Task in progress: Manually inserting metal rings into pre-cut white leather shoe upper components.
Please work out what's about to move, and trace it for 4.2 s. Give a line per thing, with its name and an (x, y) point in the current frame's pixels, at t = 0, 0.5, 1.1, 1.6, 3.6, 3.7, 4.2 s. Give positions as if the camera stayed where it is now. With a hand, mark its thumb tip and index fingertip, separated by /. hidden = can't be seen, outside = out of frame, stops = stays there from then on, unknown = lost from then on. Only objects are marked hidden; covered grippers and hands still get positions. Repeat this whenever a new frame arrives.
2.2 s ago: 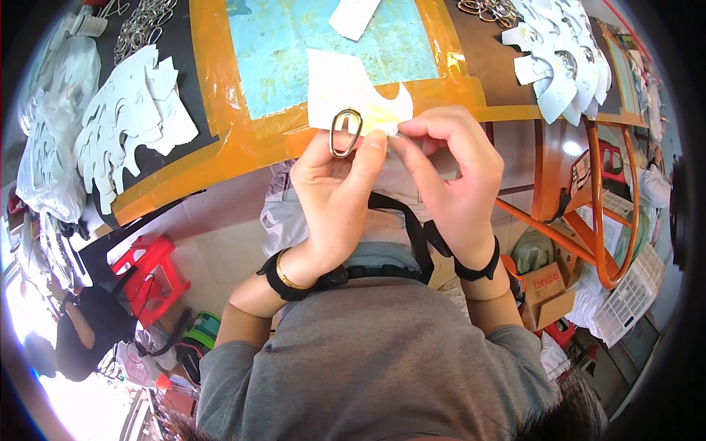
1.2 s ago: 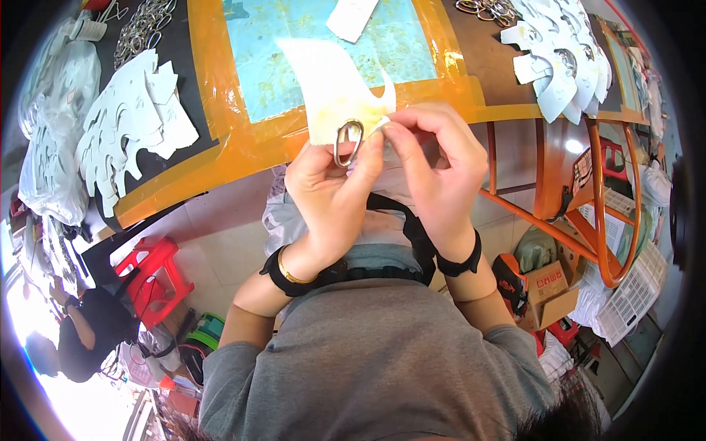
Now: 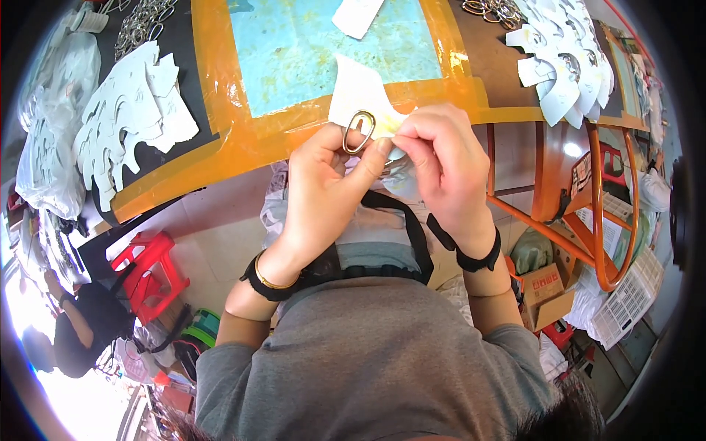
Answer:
white leather shoe piece with metal rings: (373, 110) (371, 112) (352, 122) (345, 127) (328, 127) (330, 122) (330, 110)
left hand: (385, 145)/(375, 152) (380, 153)/(375, 142) (375, 137)/(338, 99) (377, 146)/(328, 104) (356, 132)/(321, 113) (355, 128)/(321, 110) (352, 119)/(322, 98)
right hand: (399, 137)/(408, 131) (392, 141)/(407, 134) (418, 129)/(428, 117) (390, 156)/(403, 154) (372, 154)/(378, 147) (384, 147)/(383, 149) (376, 143)/(384, 149)

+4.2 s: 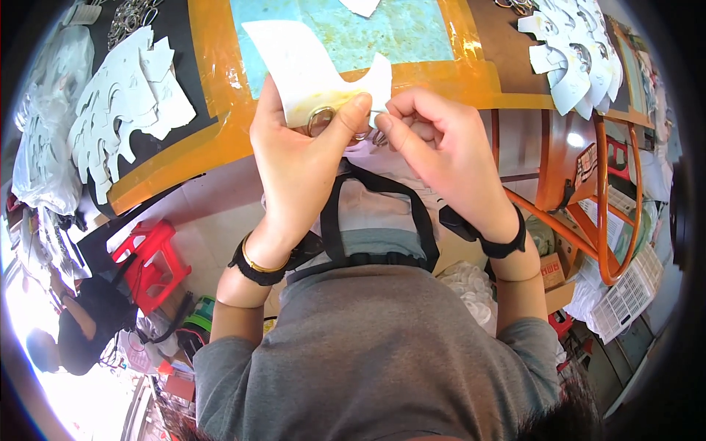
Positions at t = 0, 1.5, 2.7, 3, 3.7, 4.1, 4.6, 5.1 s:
white leather shoe piece with metal rings: (338, 90) (349, 99) (356, 108) (348, 109) (342, 114) (343, 109) (338, 125) (334, 112)
left hand: (361, 99)/(328, 78) (370, 111)/(325, 83) (384, 137)/(380, 125) (383, 135)/(377, 116) (390, 143)/(386, 125) (388, 134)/(384, 119) (386, 137)/(387, 117) (364, 114)/(378, 114)
right hand: (386, 125)/(394, 132) (392, 137)/(387, 120) (395, 150)/(394, 138) (399, 128)/(408, 111) (391, 132)/(402, 126) (390, 119)/(403, 113) (391, 126)/(407, 116) (416, 105)/(439, 76)

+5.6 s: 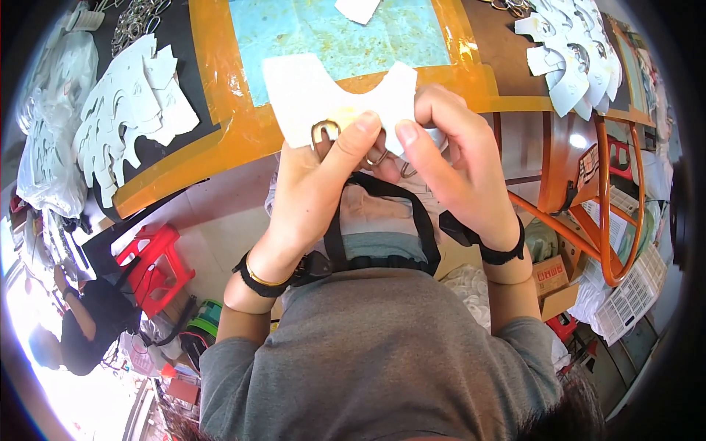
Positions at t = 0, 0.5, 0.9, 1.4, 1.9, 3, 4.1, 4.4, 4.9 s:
white leather shoe piece with metal rings: (359, 105) (368, 105) (378, 106) (386, 92) (378, 138) (360, 89) (348, 86) stops
left hand: (362, 113)/(377, 117) (360, 118)/(375, 112) (354, 112)/(383, 107) (356, 115)/(384, 107) (367, 119)/(370, 109) (364, 93)/(356, 84) (352, 79)/(334, 76) (348, 78)/(332, 72) (346, 80)/(333, 70)
right hand: (399, 138)/(409, 143) (401, 129)/(383, 128) (408, 106)/(379, 112) (411, 84)/(377, 102) (472, 67)/(407, 78) (393, 73)/(394, 62) (389, 128)/(370, 89) (388, 128)/(372, 86) (390, 135)/(376, 92)

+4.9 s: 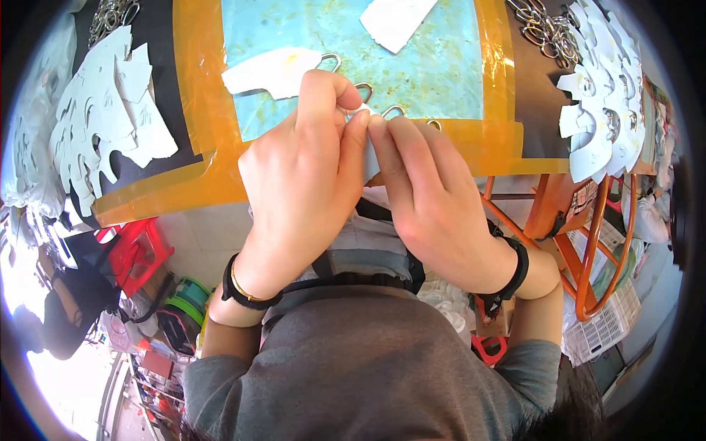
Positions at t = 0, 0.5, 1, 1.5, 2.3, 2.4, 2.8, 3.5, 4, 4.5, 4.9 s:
white leather shoe piece with metal rings: (364, 119) (358, 119) (354, 121) (356, 118) (353, 111) (356, 116) (369, 135) (369, 134) (438, 188) (419, 182) (380, 189)
left hand: (360, 115)/(346, 103) (351, 164)/(350, 170) (352, 182)/(372, 163) (350, 177)/(372, 149) (337, 175)/(374, 143) (326, 157)/(358, 132) (325, 148)/(366, 127) (364, 127)/(393, 89) (394, 209)/(387, 173) (390, 227)/(390, 166) (407, 132)/(425, 136)
right hand: (398, 182)/(392, 134) (401, 180)/(391, 130) (413, 177)/(393, 131) (426, 142)/(397, 116) (408, 134)/(408, 119) (405, 124)/(407, 106) (423, 120)/(426, 99) (426, 193)/(443, 179) (518, 160)/(548, 114) (484, 115)/(481, 59) (511, 67)/(495, 12)

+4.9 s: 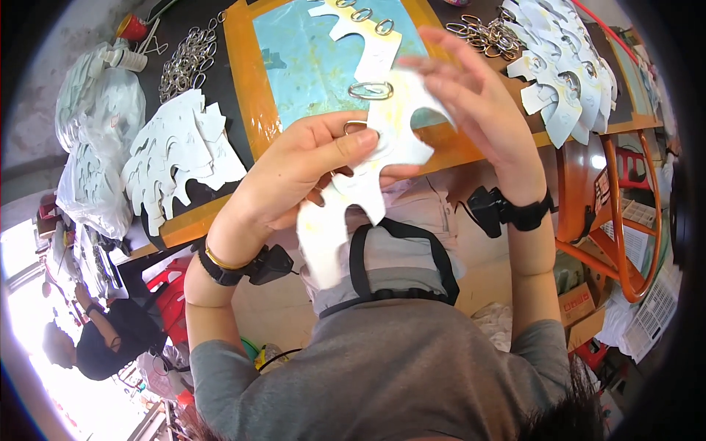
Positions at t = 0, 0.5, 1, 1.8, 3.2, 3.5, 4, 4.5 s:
white leather shoe piece with metal rings: (375, 163) (386, 163) (425, 198) (387, 165) (389, 169) (382, 164) (377, 159) (367, 150)
left hand: (373, 120)/(399, 132) (368, 107)/(404, 136) (380, 177)/(377, 157) (372, 157)/(374, 152) (344, 128)/(362, 119) (347, 127)/(341, 128) (335, 128)/(311, 119) (334, 129)/(307, 117)
right hand: (435, 72)/(421, 43) (415, 145)/(407, 141) (408, 189)/(423, 174) (395, 148)/(392, 161) (384, 106)/(386, 133) (376, 109)/(383, 135) (401, 100)/(382, 124) (360, 127)/(368, 120)

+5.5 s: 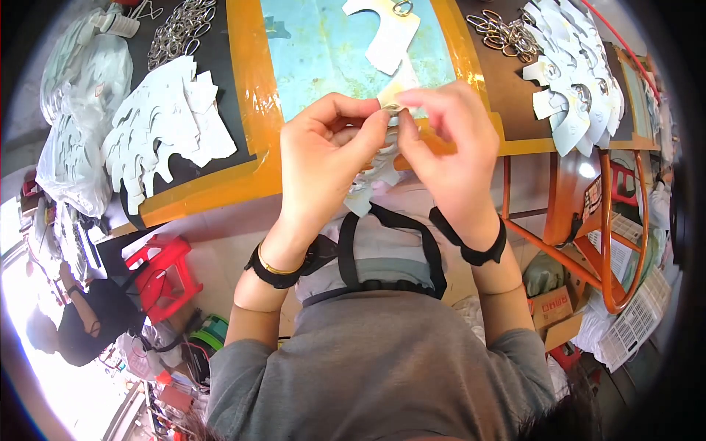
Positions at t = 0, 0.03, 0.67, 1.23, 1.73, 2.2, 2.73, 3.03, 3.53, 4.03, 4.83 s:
white leather shoe piece with metal rings: (386, 135) (389, 135) (393, 138) (401, 134) (420, 153) (427, 159) (426, 169) (408, 138) (418, 127) (424, 137) (413, 164)
left hand: (382, 118)/(376, 107) (381, 117)/(376, 110) (384, 117)/(364, 91) (396, 127)/(378, 97) (407, 142)/(385, 125) (412, 151)/(391, 121) (421, 159)/(396, 130) (404, 119)/(360, 100) (412, 132)/(375, 111) (413, 144)/(375, 121) (411, 156)/(389, 129)
right hand: (405, 121)/(403, 107) (407, 122)/(404, 108) (410, 127)/(414, 117) (413, 127)/(410, 120) (419, 144)/(429, 138) (426, 137)/(432, 134) (426, 145)/(435, 117) (489, 94)/(479, 88) (428, 120)/(434, 114) (434, 138)/(439, 133) (420, 150)/(429, 143)

